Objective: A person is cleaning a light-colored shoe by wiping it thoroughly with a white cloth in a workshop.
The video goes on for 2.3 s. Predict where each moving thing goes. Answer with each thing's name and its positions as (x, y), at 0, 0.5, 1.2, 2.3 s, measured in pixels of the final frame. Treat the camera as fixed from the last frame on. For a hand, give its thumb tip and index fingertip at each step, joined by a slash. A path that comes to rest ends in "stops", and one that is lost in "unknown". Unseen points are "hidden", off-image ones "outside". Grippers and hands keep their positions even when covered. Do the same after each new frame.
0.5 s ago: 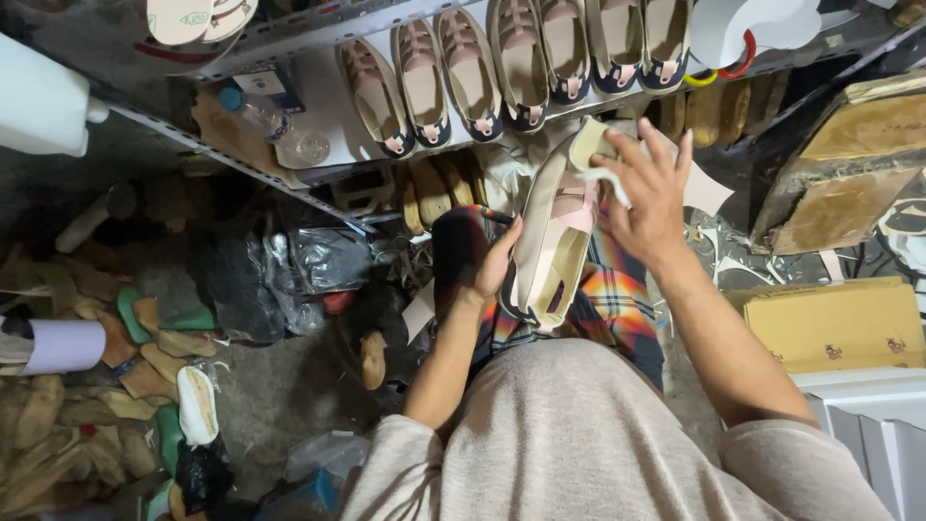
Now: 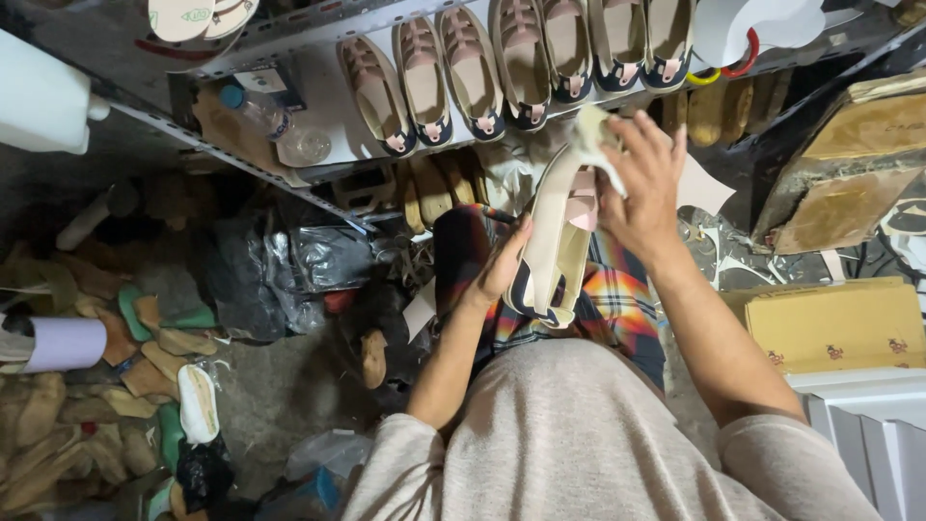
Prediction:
white cleaning cloth: (595, 145) (565, 169) (590, 149) (578, 155)
right hand: (601, 166)/(592, 146) (585, 190)/(570, 165) (600, 172)/(589, 158) (593, 181)/(571, 154)

